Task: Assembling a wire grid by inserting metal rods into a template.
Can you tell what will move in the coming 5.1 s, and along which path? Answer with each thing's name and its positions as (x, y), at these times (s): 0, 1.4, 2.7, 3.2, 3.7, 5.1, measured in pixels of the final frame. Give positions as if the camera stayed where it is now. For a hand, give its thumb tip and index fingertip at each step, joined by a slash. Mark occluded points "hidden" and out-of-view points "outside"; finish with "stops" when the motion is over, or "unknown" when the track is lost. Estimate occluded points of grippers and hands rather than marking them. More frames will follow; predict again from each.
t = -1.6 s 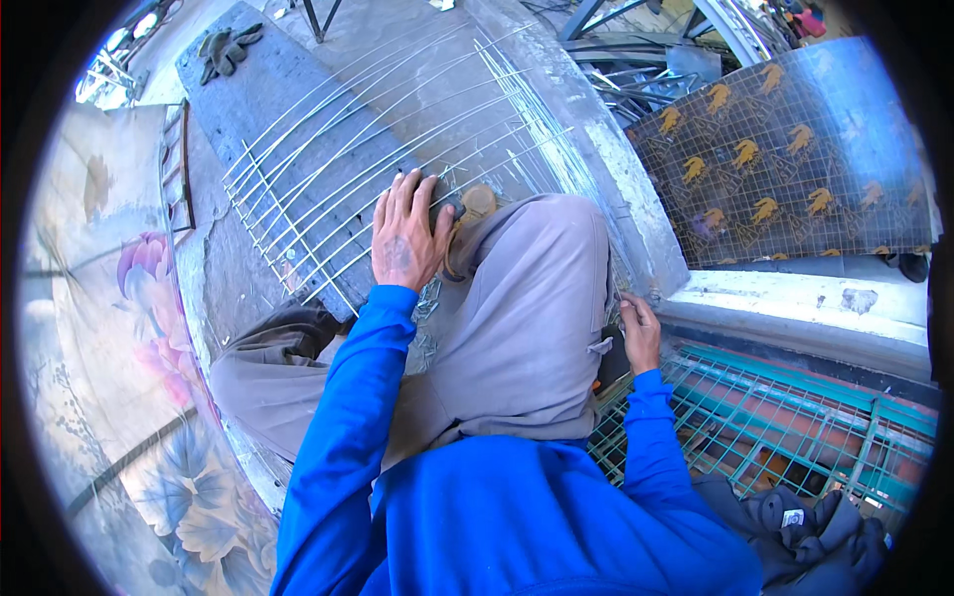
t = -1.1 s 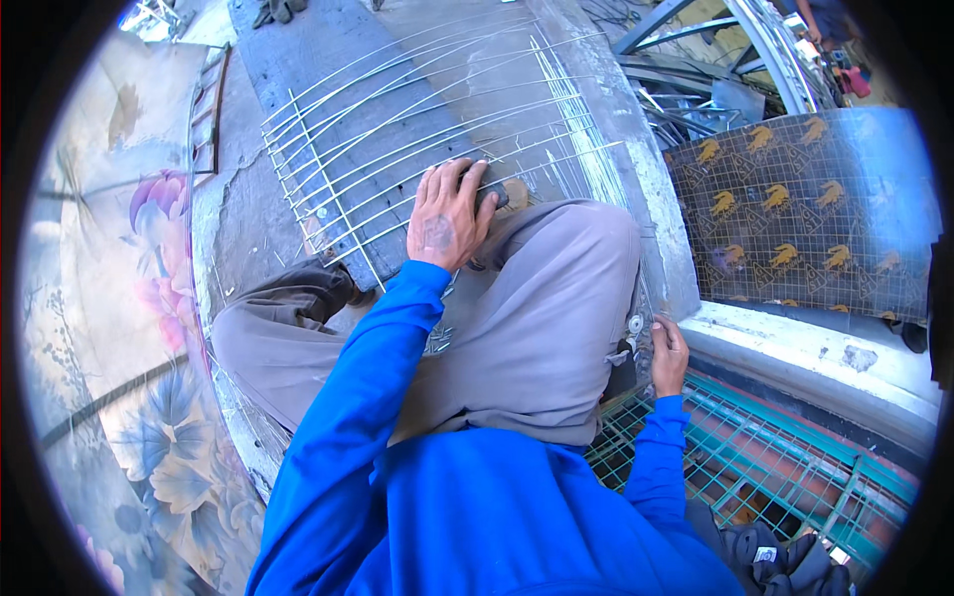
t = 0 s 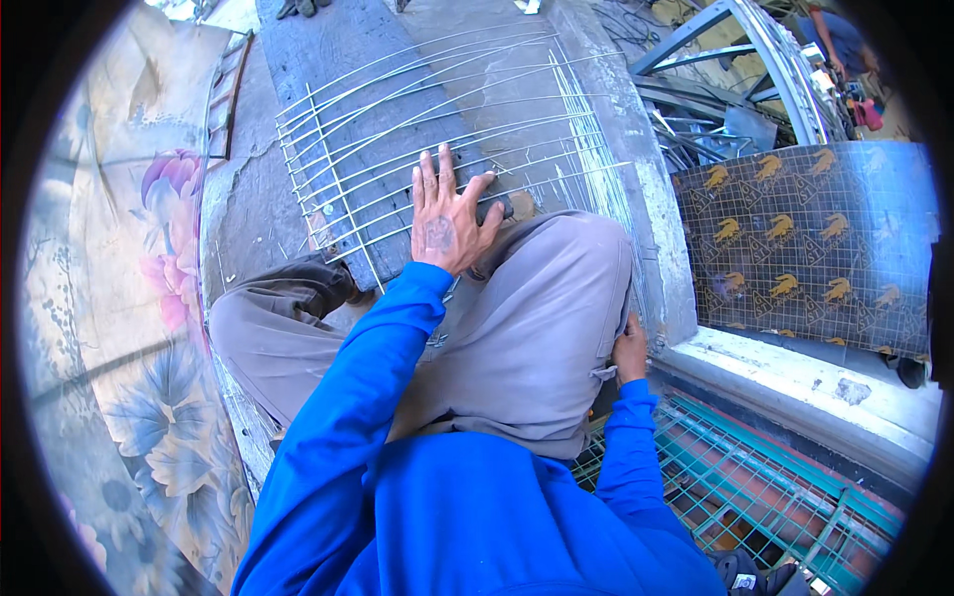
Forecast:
wire grid of long metal rods: (425, 149) (423, 142) (426, 128) (426, 131) (419, 129) (426, 124)
left hand: (499, 205)/(490, 174) (503, 206)/(492, 175) (517, 134)/(493, 92) (518, 144)/(500, 106) (512, 139)/(488, 98) (516, 95)/(504, 90)
right hand: (618, 321)/(611, 311) (620, 286)/(618, 273) (599, 273)/(592, 259) (601, 274)/(593, 260) (598, 277)/(593, 261) (612, 268)/(611, 254)

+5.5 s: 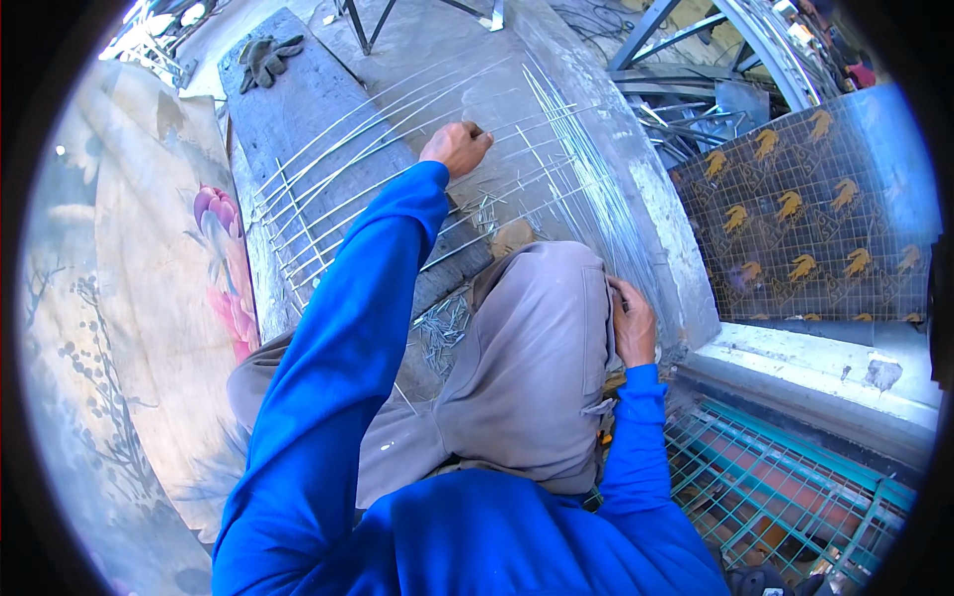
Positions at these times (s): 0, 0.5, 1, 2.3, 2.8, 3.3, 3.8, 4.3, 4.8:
thin straight metal rod: (571, 218) (563, 213) (557, 206) (552, 197) stops
left hand: (489, 136)/(479, 137) (490, 139)/(472, 141) (502, 155)/(494, 137) (511, 194)/(509, 184) (518, 193)/(514, 183) (485, 122)/(454, 88) (492, 141)/(471, 111) (494, 145)/(473, 118) (476, 112)/(465, 112)
right hand: (613, 291)/(610, 279) (607, 282)/(604, 270) (596, 280)/(594, 266) (587, 272)/(583, 256) (599, 274)/(594, 257) (593, 277)/(587, 259) (591, 275)/(587, 258) (600, 263)/(594, 253) (605, 265)/(602, 254)

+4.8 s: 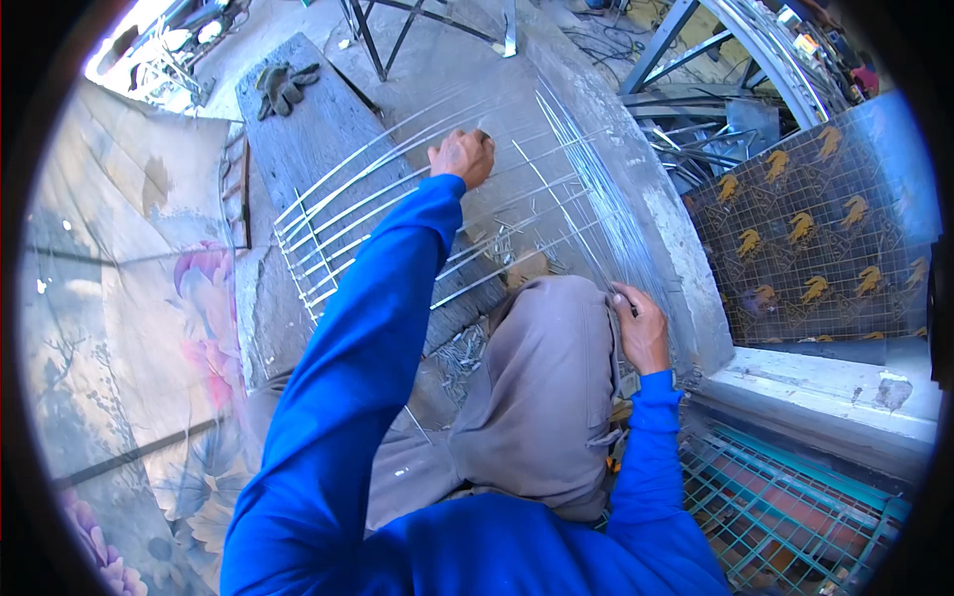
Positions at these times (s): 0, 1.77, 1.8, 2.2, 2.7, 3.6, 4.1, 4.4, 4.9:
thin straight metal rod: (571, 223) (560, 210) (561, 210) (560, 200) (558, 191) (550, 177) (545, 176) stops
left hand: (492, 143)/(481, 142) (472, 141)/(468, 137) (472, 142)/(469, 139) (472, 144)/(470, 143) (476, 145)/(472, 144) (478, 147)/(477, 143) (465, 120)/(459, 109) (469, 126)/(468, 120) (456, 116)/(450, 103)
right hand: (620, 297)/(616, 286) (597, 277)/(592, 268) (598, 277)/(593, 268) (612, 271)/(608, 260) (610, 263)/(607, 254) (599, 244)/(601, 246) (593, 245)/(592, 247) (590, 245)/(591, 248) (585, 247)/(585, 249)

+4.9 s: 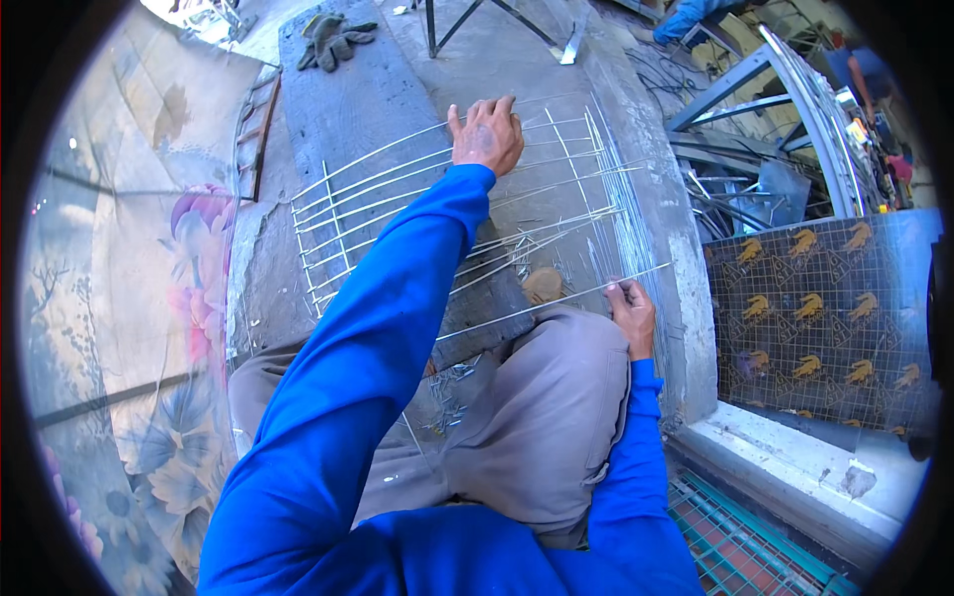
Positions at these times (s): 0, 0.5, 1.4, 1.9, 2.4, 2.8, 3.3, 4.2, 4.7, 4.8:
wire grid of long metal rods: (444, 201) (437, 208) (451, 218) (450, 230) (449, 214) (450, 202) (444, 205) stops
thin straight metal rod: (584, 198) (577, 195) (576, 198) (580, 194) (588, 175) (590, 166) (584, 167) (575, 164) stops
left hand: (513, 119)/(509, 103) (514, 127)/(517, 112) (467, 238)/(458, 203) (337, 277)/(305, 255) (327, 262)/(331, 255) (320, 250)/(330, 247) (322, 255)/(329, 246) (316, 261)/(323, 254) stops
right hand: (610, 284)/(608, 285) (603, 276)/(603, 275) (600, 268)/(597, 254) (601, 257)/(593, 248) (608, 238)/(602, 223) (612, 227)/(609, 212) (606, 228)/(599, 220) (594, 232)/(588, 224) (594, 225)/(590, 218) (595, 224)/(591, 216)

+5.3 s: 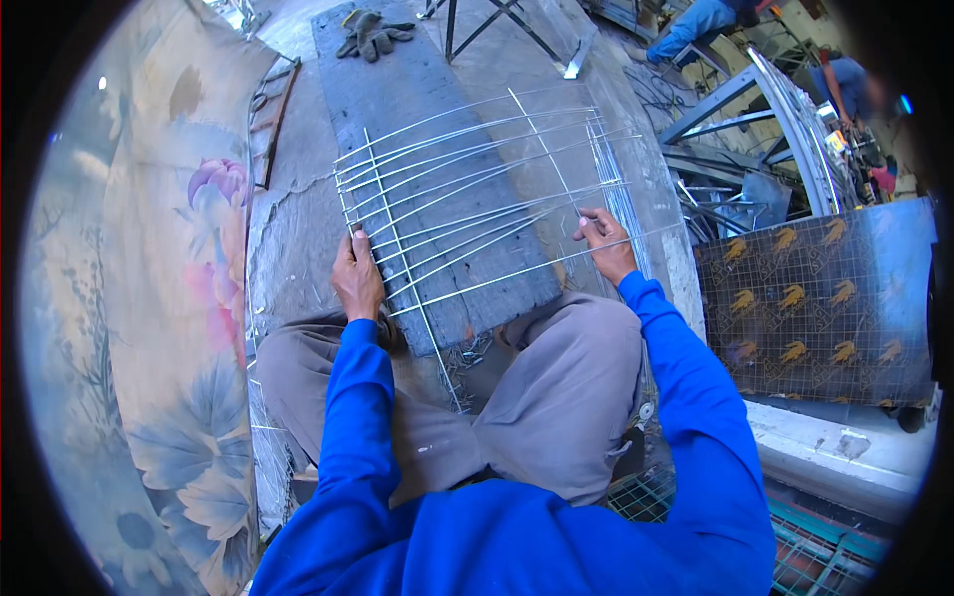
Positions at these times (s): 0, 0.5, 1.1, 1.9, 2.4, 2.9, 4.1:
wire grid of long metal rods: (474, 194) (473, 189) (478, 187) (480, 174) (483, 191) (483, 196) (472, 195)
thin straight metal rod: (556, 170) (534, 166) (508, 183) (478, 188) (490, 244) stops
left hand: (358, 232)/(361, 231) (360, 234)/(364, 234) (361, 229)/(366, 227) (359, 230)/(365, 227) (353, 218)/(349, 219) (353, 216)/(352, 222) (482, 279)/(468, 257)
right hand: (584, 220)/(580, 213) (563, 220)/(561, 213) (528, 238)/(526, 230) (498, 246)/(494, 238) (546, 279)/(543, 271) (559, 297)/(557, 290) (510, 243)/(507, 232)

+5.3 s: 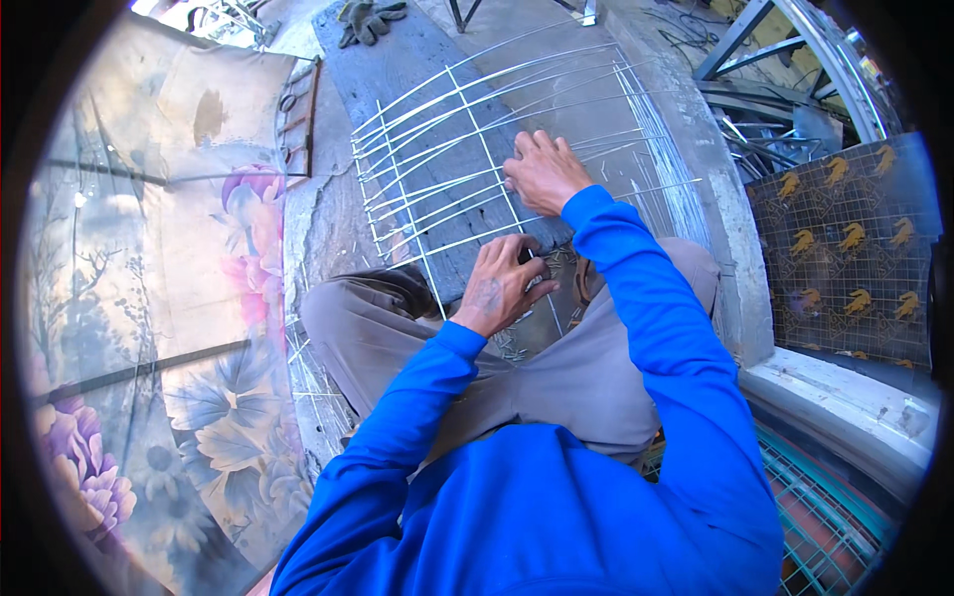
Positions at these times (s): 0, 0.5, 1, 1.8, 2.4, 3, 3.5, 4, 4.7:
left hand: (554, 288)/(537, 274) (551, 287)/(535, 275) (556, 319)/(549, 283) (552, 317)/(549, 283) (552, 326)/(554, 286) (552, 277)/(546, 240) (555, 272)/(545, 228) stops
right hand: (509, 183)/(517, 176) (555, 180)/(557, 171) (561, 184)/(560, 166) (558, 193)/(577, 183) (563, 178)/(572, 171) (556, 158)/(556, 155) (557, 147)/(558, 145) (558, 146)/(557, 142) (545, 137)/(546, 131)

